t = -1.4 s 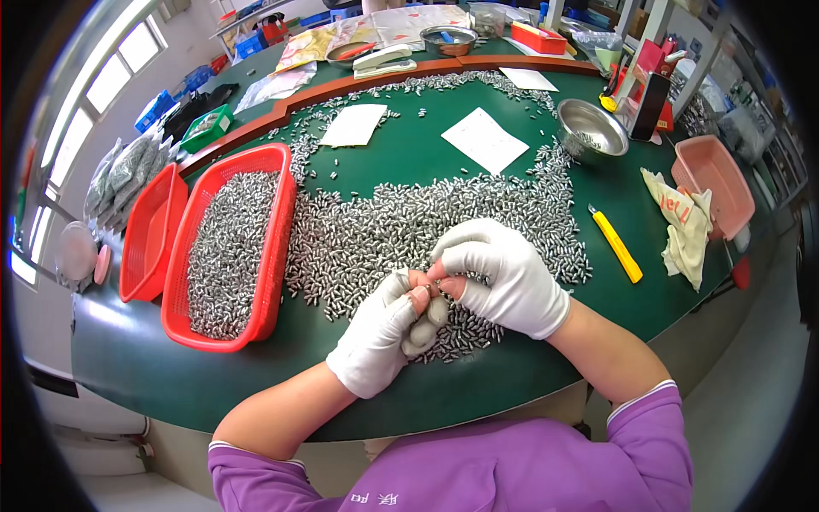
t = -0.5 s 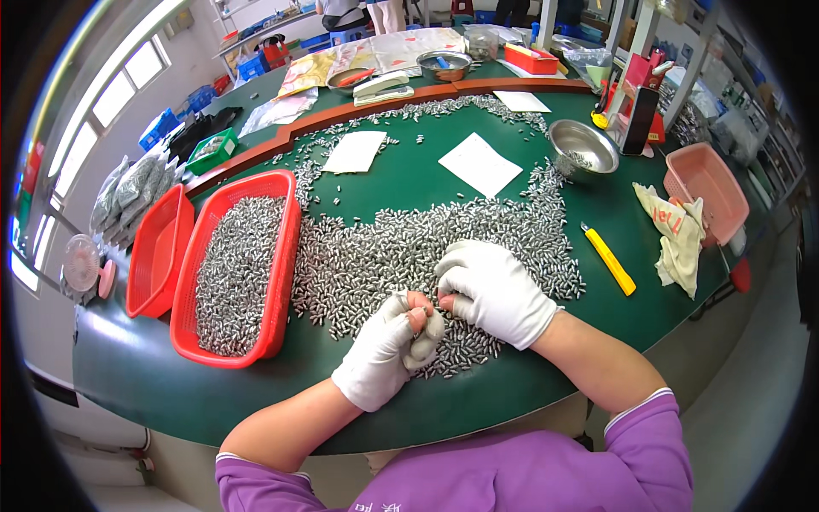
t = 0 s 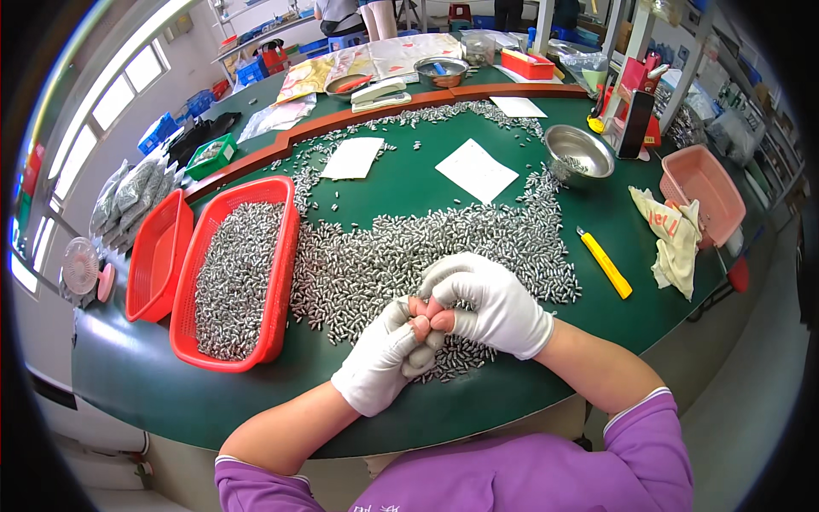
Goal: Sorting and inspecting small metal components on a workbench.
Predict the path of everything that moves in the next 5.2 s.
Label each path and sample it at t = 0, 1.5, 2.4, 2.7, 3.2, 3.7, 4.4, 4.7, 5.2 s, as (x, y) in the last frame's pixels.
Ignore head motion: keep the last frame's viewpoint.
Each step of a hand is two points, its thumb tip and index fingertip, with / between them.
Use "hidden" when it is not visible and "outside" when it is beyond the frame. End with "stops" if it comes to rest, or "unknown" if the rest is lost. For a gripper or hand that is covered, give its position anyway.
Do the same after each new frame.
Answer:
right hand: (431, 329)/(436, 308) (450, 318)/(448, 299) (440, 321)/(435, 301) (444, 315)/(445, 303) (444, 320)/(446, 305) (445, 319)/(447, 311) (435, 306)/(445, 307) (445, 308)/(435, 294) (444, 311)/(443, 302)

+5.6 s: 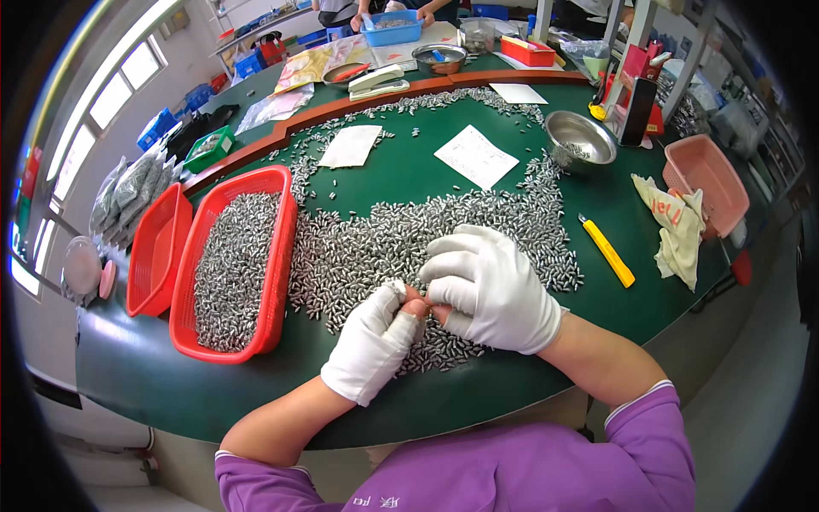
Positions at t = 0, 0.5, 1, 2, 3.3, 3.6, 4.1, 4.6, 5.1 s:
left hand: (422, 306)/(420, 308) (425, 309)/(426, 312) (402, 283)/(420, 308) (423, 303)/(420, 302) (415, 294)/(428, 302) (418, 295)/(426, 299) (416, 297)/(419, 301) (392, 280)/(408, 283) (420, 299)/(423, 298)
right hand: (440, 307)/(442, 294) (439, 315)/(437, 296) (450, 277)/(450, 256) (433, 307)/(433, 287) (447, 307)/(444, 285) (439, 302)/(441, 288) (434, 301)/(440, 288) (448, 301)/(448, 283) (437, 297)/(437, 285)

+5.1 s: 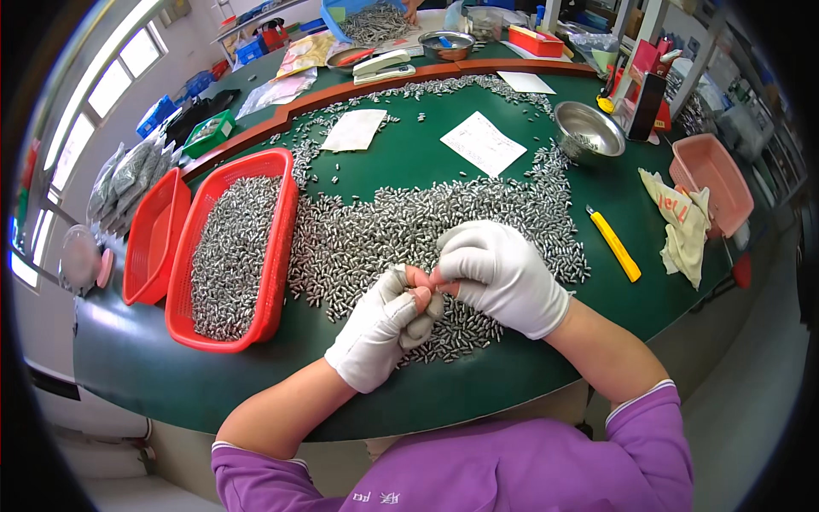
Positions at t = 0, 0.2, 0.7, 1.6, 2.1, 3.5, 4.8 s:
right hand: (443, 286)/(444, 273) (441, 301)/(439, 284) (440, 305)/(438, 284) (440, 295)/(435, 277) (450, 286)/(449, 271) (435, 300)/(432, 283) (440, 296)/(439, 273)

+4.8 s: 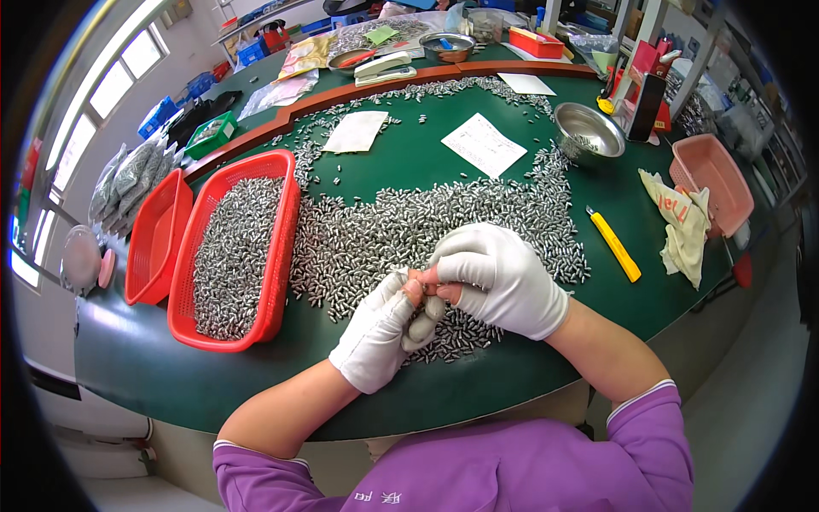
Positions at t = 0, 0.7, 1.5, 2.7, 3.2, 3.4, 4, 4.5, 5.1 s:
left hand: (414, 276)/(429, 289) (412, 277)/(425, 287) (427, 290)/(432, 290) (411, 277)/(429, 292) (428, 288)/(425, 291) (426, 286)/(426, 295) (425, 284)/(434, 307) (427, 286)/(434, 308) (419, 283)/(424, 287)
right hand: (440, 296)/(438, 273) (451, 272)/(451, 260) (441, 290)/(416, 260) (440, 289)/(438, 263) (441, 295)/(444, 277) (443, 296)/(444, 279) (444, 302)/(445, 284) (445, 303)/(448, 287) (461, 261)/(464, 243)

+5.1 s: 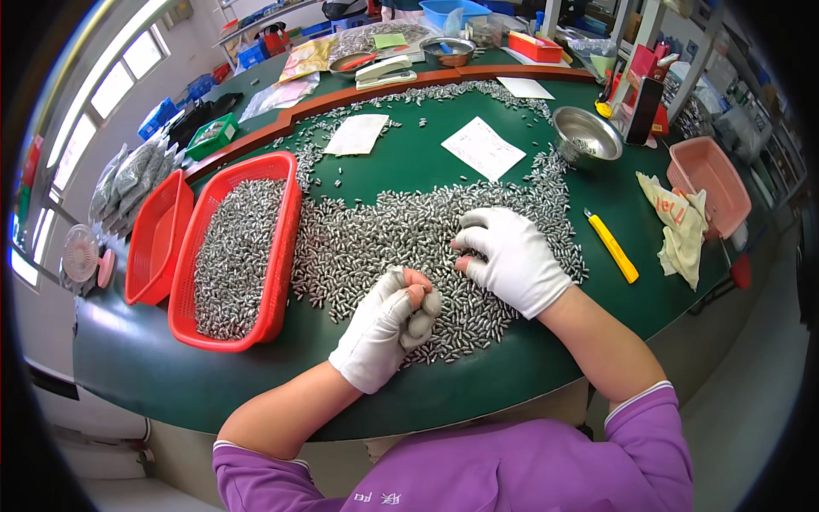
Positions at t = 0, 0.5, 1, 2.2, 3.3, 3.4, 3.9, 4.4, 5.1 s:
left hand: (419, 283)/(424, 288) (420, 290)/(420, 281) (422, 285)/(426, 286) (429, 288)/(430, 296) (424, 283)/(433, 297) (424, 285)/(433, 297) (425, 288)/(427, 293) (430, 298)/(425, 292) (429, 298)/(425, 294)
right hand: (461, 263)/(463, 244) (462, 264)/(464, 253) (455, 264)/(459, 254) (443, 290)/(440, 271) (448, 293)/(447, 276) (447, 293)/(446, 276) (445, 289)/(448, 276) (444, 293)/(445, 278) (441, 296)/(442, 281)

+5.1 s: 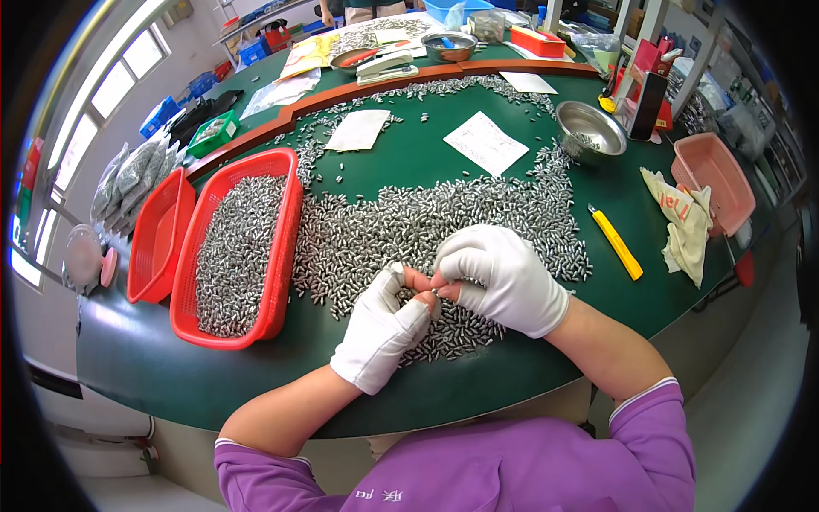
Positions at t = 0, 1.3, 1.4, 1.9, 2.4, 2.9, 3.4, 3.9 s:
small silver metal piece: hidden hidden hidden (442, 270) (436, 284) (437, 289) (427, 288) (426, 285)
left hand: (432, 295)/(428, 291) (416, 277)/(437, 263) (418, 277)/(438, 264) (421, 280)/(434, 274) (429, 286)/(429, 286) (436, 286)/(436, 293) (419, 278)/(432, 299) (416, 275)/(430, 293)
right hand: (443, 292)/(445, 278) (473, 231)/(474, 220) (462, 247)/(461, 234) (447, 270)/(448, 259) (442, 286)/(445, 271) (443, 291)/(447, 277) (449, 265)/(460, 254) (452, 283)/(456, 269)

